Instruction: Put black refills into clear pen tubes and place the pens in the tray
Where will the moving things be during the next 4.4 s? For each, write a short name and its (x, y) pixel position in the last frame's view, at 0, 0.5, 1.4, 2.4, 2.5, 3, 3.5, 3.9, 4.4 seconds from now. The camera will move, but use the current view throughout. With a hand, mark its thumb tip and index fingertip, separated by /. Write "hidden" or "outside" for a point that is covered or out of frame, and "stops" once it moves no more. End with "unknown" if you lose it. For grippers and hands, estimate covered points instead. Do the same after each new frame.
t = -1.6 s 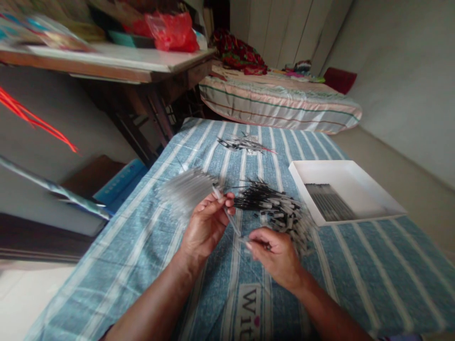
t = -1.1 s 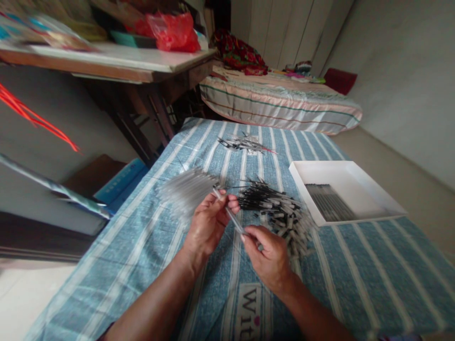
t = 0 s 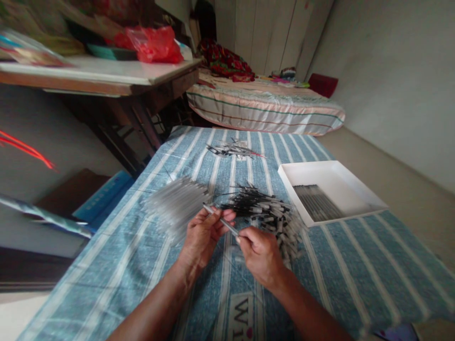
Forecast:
clear pen with black refill: (223, 222) (260, 202) (318, 202) hidden hidden hidden hidden hidden hidden
clear pen tube: hidden hidden hidden (218, 219) (219, 219) (224, 227) (229, 222) (225, 217) (236, 226)
left hand: (222, 213)/(218, 212) (231, 217)/(227, 213) (204, 221)/(207, 228) (225, 223)/(231, 219) (227, 225)/(233, 220) (233, 235)/(237, 236) (235, 227)/(238, 225) (229, 221)/(231, 214) (239, 233)/(245, 227)
right hand: (241, 236)/(237, 244) (273, 213)/(271, 217) (320, 202)/(322, 207) (265, 213)/(263, 218) (266, 214)/(263, 218) (263, 215)/(261, 219) (245, 223)/(240, 222) (246, 222)/(248, 227) (247, 225)/(248, 226)

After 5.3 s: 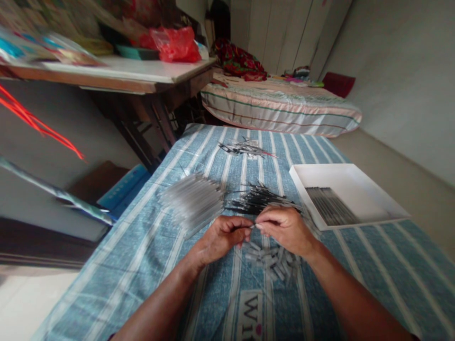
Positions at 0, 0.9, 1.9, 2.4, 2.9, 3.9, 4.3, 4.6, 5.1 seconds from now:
clear pen tube: (250, 227) (251, 232) (253, 234) (251, 235) (254, 229) (234, 216) (233, 216) (231, 214) (252, 209)
left hand: (253, 233)/(260, 230) (255, 238)/(257, 242) (258, 241)/(256, 240) (257, 240)/(255, 240) (256, 236)/(255, 242) (236, 207)/(232, 209) (237, 207)/(233, 210) (237, 207)/(232, 210) (242, 210)/(240, 211)
right hand: (258, 225)/(256, 231) (257, 227)/(263, 239) (257, 227)/(264, 241) (255, 229)/(265, 241) (256, 218)/(270, 235) (255, 247)/(260, 247) (250, 241)/(253, 244) (251, 234)/(253, 242) (268, 219)/(270, 225)

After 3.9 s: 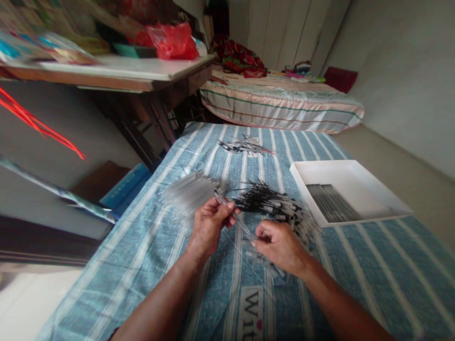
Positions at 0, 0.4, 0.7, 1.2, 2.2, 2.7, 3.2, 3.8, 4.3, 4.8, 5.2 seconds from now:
clear pen tube: (234, 214) (232, 214) (231, 212) (252, 207) (340, 205) hidden hidden hidden hidden hidden hidden
clear pen tube: hidden hidden hidden hidden hidden hidden hidden (228, 211) (222, 220) (222, 218) (230, 221)
black pen refill: hidden hidden hidden hidden hidden hidden hidden (262, 215) (246, 249) (244, 258) (246, 248)
left hand: (236, 205)/(232, 207) (237, 205)/(233, 208) (237, 205)/(232, 207) (242, 208)/(240, 209) (214, 211)/(213, 219) (217, 219)/(222, 223) (224, 214)/(227, 216) (235, 215)/(239, 212) (227, 202)/(225, 196) (221, 200)/(217, 195) (227, 204)/(224, 201)
right hand: (256, 244)/(260, 244) (250, 238)/(253, 241) (251, 231)/(253, 240) (268, 217)/(270, 223) (340, 205)/(342, 209) (269, 214)/(271, 220) (255, 215)/(255, 219) (269, 212)/(265, 213) (252, 253)/(257, 264) (253, 269)/(260, 278) (254, 256)/(259, 268)

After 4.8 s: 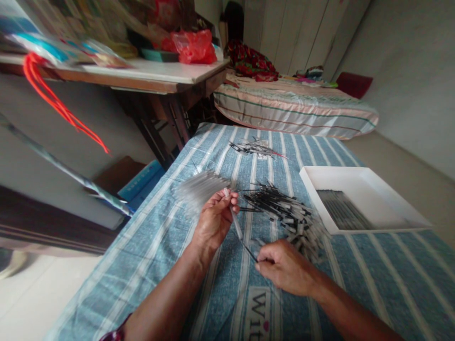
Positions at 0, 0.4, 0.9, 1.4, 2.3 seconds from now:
clear pen tube: (234, 215) (241, 219) (262, 228) (259, 214) (263, 211)
black pen refill: (252, 256) (255, 247) (277, 226) hidden hidden
left hand: (233, 198)/(230, 193) (239, 202)/(236, 198) (256, 233)/(253, 227) (265, 232)/(266, 233) (270, 216)/(264, 207)
right hand: (261, 267)/(269, 277) (262, 255)/(267, 267) (298, 228)/(298, 233) (278, 216)/(275, 218) (273, 214)/(271, 215)

